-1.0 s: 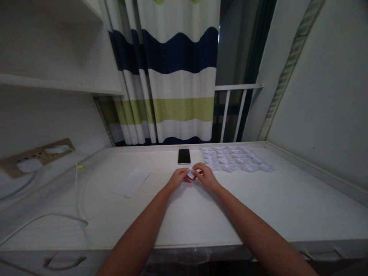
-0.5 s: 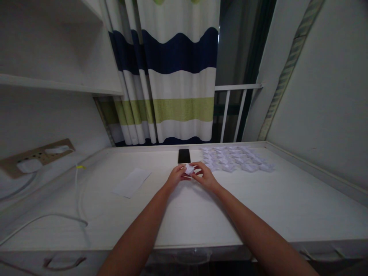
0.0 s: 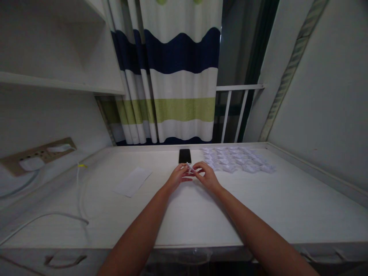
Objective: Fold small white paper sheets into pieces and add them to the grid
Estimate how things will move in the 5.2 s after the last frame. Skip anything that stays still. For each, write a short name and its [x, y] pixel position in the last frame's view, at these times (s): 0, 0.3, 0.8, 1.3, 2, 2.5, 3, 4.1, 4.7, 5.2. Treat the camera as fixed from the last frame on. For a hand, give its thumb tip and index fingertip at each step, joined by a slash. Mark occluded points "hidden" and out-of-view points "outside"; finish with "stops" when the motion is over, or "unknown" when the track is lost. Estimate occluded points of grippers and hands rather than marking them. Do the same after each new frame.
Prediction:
folded white paper boat: [190, 169] [190, 169] [189, 174] [189, 177] [189, 176] [188, 170] [188, 170] [192, 175] [191, 167] [193, 166]
left hand: [189, 167]/[189, 168] [190, 168]/[190, 169] [190, 169]/[191, 172] [192, 171]/[192, 175] [192, 170]/[192, 175] [187, 167]/[191, 169] [189, 166]/[190, 165] [193, 171]/[192, 172] [185, 163]/[185, 165] [188, 165]/[185, 164]
right hand: [194, 172]/[192, 170] [194, 173]/[192, 171] [191, 176]/[190, 174] [191, 177]/[190, 176] [191, 176]/[191, 176] [192, 174]/[189, 172] [192, 174]/[190, 170] [194, 170]/[194, 171] [199, 164]/[200, 165] [200, 163]/[201, 165]

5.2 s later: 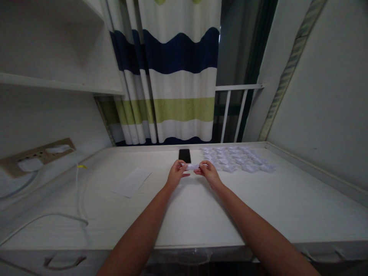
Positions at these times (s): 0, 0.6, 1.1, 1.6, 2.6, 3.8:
right hand: [199, 163]/[201, 165] [194, 169]/[195, 165] [193, 170]/[193, 169] [192, 172]/[193, 169] [193, 171]/[195, 169] [193, 172]/[194, 172]

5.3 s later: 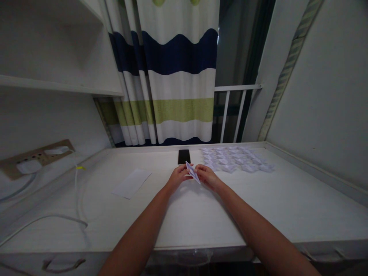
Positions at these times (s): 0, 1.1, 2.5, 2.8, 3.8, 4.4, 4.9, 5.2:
folded white paper boat: [193, 172] [192, 173] [192, 173] [191, 172] [191, 172] [192, 168] [195, 166] [203, 161]
left hand: [192, 169]/[193, 166] [192, 174]/[195, 167] [194, 177]/[194, 168] [193, 174]/[192, 167] [192, 173]/[191, 166] [191, 169]/[188, 164] [189, 164]/[190, 164] [198, 158]/[197, 160]
right hand: [194, 171]/[197, 172] [194, 172]/[196, 172] [195, 170]/[197, 170] [194, 171]/[197, 171] [195, 171]/[198, 171] [194, 175]/[196, 168] [201, 165]/[199, 164] [208, 158]/[206, 159]

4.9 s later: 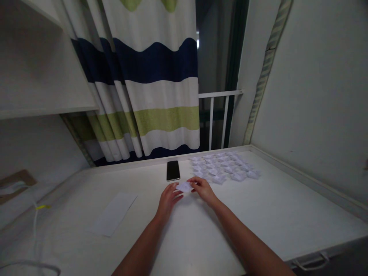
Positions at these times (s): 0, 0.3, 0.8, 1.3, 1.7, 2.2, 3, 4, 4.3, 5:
folded white paper boat: [184, 186] [192, 179] [228, 160] [244, 149] [247, 145] [244, 151] stops
left hand: [177, 185]/[178, 184] [186, 179]/[185, 179] [217, 173]/[214, 172] [239, 148]/[238, 149] [241, 147]/[242, 145] [232, 148]/[236, 145] [229, 149]/[233, 146] [220, 149]/[224, 146] [217, 151]/[221, 150] [176, 191]/[179, 195]
right hand: [190, 184]/[188, 183] [197, 175]/[195, 175] [231, 158]/[231, 159] [251, 146]/[251, 147] [253, 144]/[252, 144] [249, 148]/[247, 150] [249, 148]/[247, 150] [248, 151]/[247, 152] [249, 148]/[247, 149] [180, 186]/[181, 189]

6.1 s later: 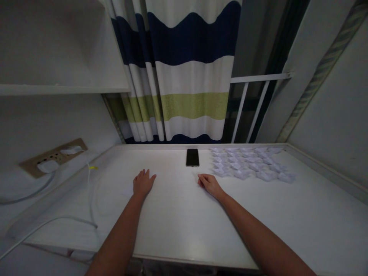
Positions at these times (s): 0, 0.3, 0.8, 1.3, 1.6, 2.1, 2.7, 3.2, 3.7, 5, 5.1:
white paper sheet: [141, 182] [140, 184] [160, 170] [199, 177] [200, 172] [200, 176] [198, 172] [201, 172] [201, 174] stops
left hand: [155, 176]/[149, 171] [150, 174]/[148, 170] [152, 157]/[157, 157] [188, 162]/[197, 167] [194, 172]/[194, 174] [193, 173]/[193, 169] [193, 168]/[188, 160] [198, 172]/[200, 171] stops
right hand: [198, 175]/[199, 185] [198, 175]/[199, 185] [197, 176]/[197, 181] [203, 175]/[203, 176] [207, 171]/[208, 172] [209, 172]/[206, 169] [204, 175]/[204, 167] [206, 170]/[204, 171] [204, 173]/[206, 173] stops

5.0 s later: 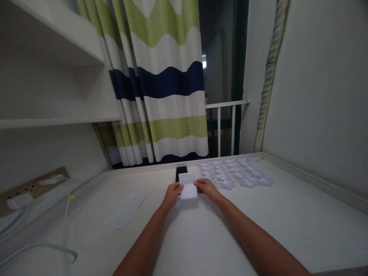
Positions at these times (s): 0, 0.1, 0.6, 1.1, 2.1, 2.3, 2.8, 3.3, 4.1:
right hand: [193, 182]/[194, 187] [192, 184]/[194, 187] [191, 189]/[193, 189] [190, 191]/[192, 191] [188, 189]/[191, 189] [191, 185]/[192, 183] [191, 185]/[194, 185] [192, 183]/[194, 184] [193, 181]/[194, 181]

